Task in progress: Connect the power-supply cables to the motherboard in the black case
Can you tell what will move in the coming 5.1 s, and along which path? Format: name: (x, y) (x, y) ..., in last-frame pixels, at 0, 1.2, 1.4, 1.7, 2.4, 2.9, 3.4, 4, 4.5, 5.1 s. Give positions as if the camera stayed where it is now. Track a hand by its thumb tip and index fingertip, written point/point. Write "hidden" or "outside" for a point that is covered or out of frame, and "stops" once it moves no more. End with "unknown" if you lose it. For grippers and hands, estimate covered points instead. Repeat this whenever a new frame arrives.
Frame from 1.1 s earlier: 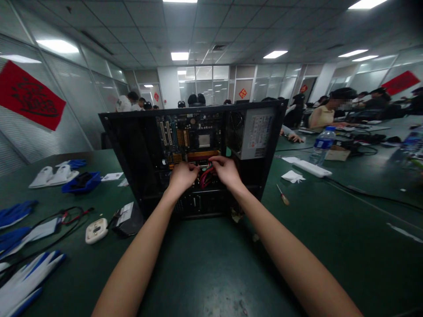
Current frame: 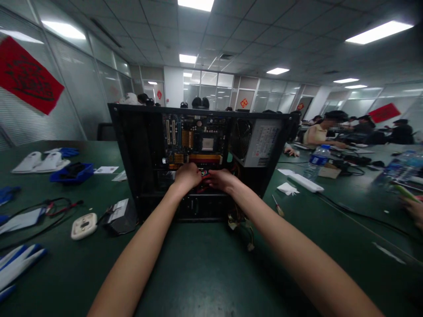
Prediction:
multicolored power cable bundle with black connector: (204, 179) (203, 179) (204, 180) (206, 179) (205, 181) (205, 181) (209, 185) (208, 185) (205, 179) (191, 173)
left hand: (200, 173)/(198, 178) (200, 170)/(197, 171) (200, 171)/(198, 171) (200, 170)/(198, 171) (201, 171)/(196, 174) (205, 176)/(201, 182) (209, 182)/(205, 185) (208, 184)/(206, 190) (204, 155)/(206, 166) (187, 140)/(190, 154)
right hand: (209, 172)/(208, 172) (210, 172)/(207, 178) (212, 174)/(209, 179) (213, 175)/(210, 179) (212, 172)/(211, 178) (208, 177)/(208, 184) (208, 190)/(208, 192) (208, 191)/(209, 196) (207, 155)/(210, 168) (208, 154)/(208, 163)

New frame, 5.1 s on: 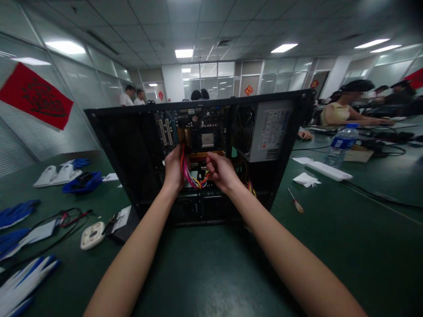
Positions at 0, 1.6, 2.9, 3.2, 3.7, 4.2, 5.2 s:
multicolored power cable bundle with black connector: (190, 174) (204, 182) (204, 174) (206, 174) (209, 168) (213, 175) (208, 179)
left hand: (180, 139)/(187, 155) (205, 156)/(198, 175) (197, 153)/(199, 169) (197, 153)/(200, 168) (190, 145)/(199, 166) (199, 143)/(197, 170) (204, 173)/(201, 181)
right hand: (206, 152)/(208, 162) (192, 188)/(185, 185) (202, 165)/(203, 173) (203, 165)/(202, 171) (196, 165)/(197, 161) (199, 163)/(200, 173) (208, 166)/(215, 176)

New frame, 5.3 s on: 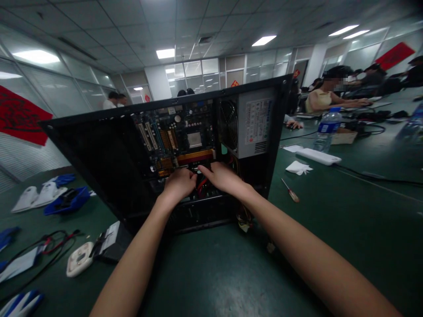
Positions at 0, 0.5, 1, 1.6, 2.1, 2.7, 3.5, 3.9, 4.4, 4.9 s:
left hand: (197, 176)/(194, 184) (196, 176)/(195, 185) (195, 175)/(193, 183) (195, 175)/(194, 182) (195, 173)/(193, 178) (206, 177)/(204, 189) (199, 178)/(194, 182) (200, 177)/(196, 181) stops
right hand: (198, 168)/(208, 177) (198, 167)/(207, 177) (198, 168)/(207, 177) (197, 169)/(206, 178) (196, 169)/(204, 177) (199, 162)/(205, 170) (210, 171)/(208, 173) stops

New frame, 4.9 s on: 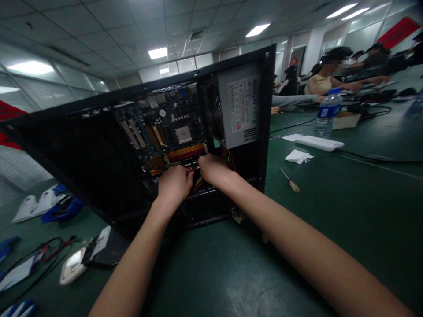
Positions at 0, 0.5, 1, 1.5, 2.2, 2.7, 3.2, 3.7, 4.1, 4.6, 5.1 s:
left hand: (192, 173)/(190, 177) (192, 173)/(189, 178) (191, 173)/(188, 177) (186, 168)/(187, 171) (182, 169)/(187, 168) (183, 169)/(187, 171) (184, 169)/(188, 171) (187, 167)/(186, 170) (193, 167)/(189, 171) (195, 173)/(195, 181) (198, 178)/(195, 189)
right hand: (203, 168)/(200, 167) (202, 165)/(202, 166) (200, 169)/(202, 169) (201, 170)/(202, 170) (203, 170)/(200, 169) (203, 171)/(201, 170) (203, 166)/(204, 165) (202, 166)/(205, 165) (201, 173)/(199, 172) (199, 179)/(198, 180) (201, 180)/(204, 181)

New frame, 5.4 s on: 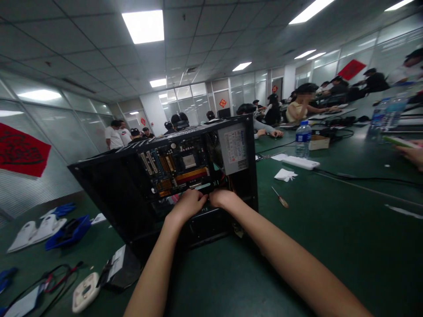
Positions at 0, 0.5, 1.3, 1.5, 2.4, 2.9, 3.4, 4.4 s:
multicolored power cable bundle with black connector: (208, 199) (195, 193) (188, 186) (188, 191) (204, 200) (204, 177) (201, 181) (200, 182)
left hand: (207, 195)/(205, 206) (190, 176)/(189, 189) (173, 167)/(177, 164) (179, 170)/(179, 170) (196, 175)/(200, 179) (191, 176)/(189, 165) (192, 180)/(190, 169) (192, 174)/(193, 163)
right hand: (211, 204)/(211, 202) (195, 178)/(194, 188) (191, 172)/(185, 180) (191, 186)/(191, 190) (194, 190)/(197, 193) (201, 167)/(206, 169) (195, 177)/(203, 178) (193, 176)/(197, 180)

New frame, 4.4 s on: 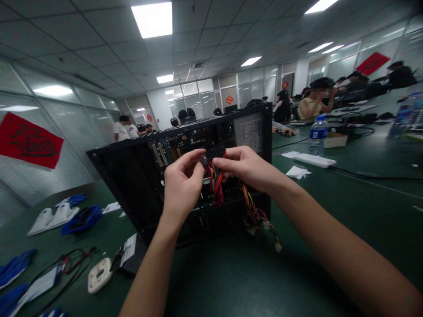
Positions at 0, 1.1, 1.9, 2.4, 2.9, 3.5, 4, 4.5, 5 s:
multicolored power cable bundle with black connector: (215, 171) (214, 169) (215, 167) (214, 168) (218, 164) (214, 165) (207, 181) (208, 190) (210, 192)
left hand: (207, 163)/(207, 153) (210, 164)/(208, 148) (214, 161)/(202, 138) (215, 163)/(203, 139) (216, 163)/(210, 148) (211, 166)/(208, 147) (203, 177)/(207, 183) (201, 185)/(202, 192) (203, 183)/(200, 188)
right hand: (210, 163)/(211, 170) (212, 165)/(212, 171) (212, 159)/(210, 163) (211, 157)/(212, 164) (217, 150)/(215, 157) (209, 158)/(208, 165) (206, 174)/(207, 181) (211, 180)/(215, 186) (210, 181)/(213, 189)

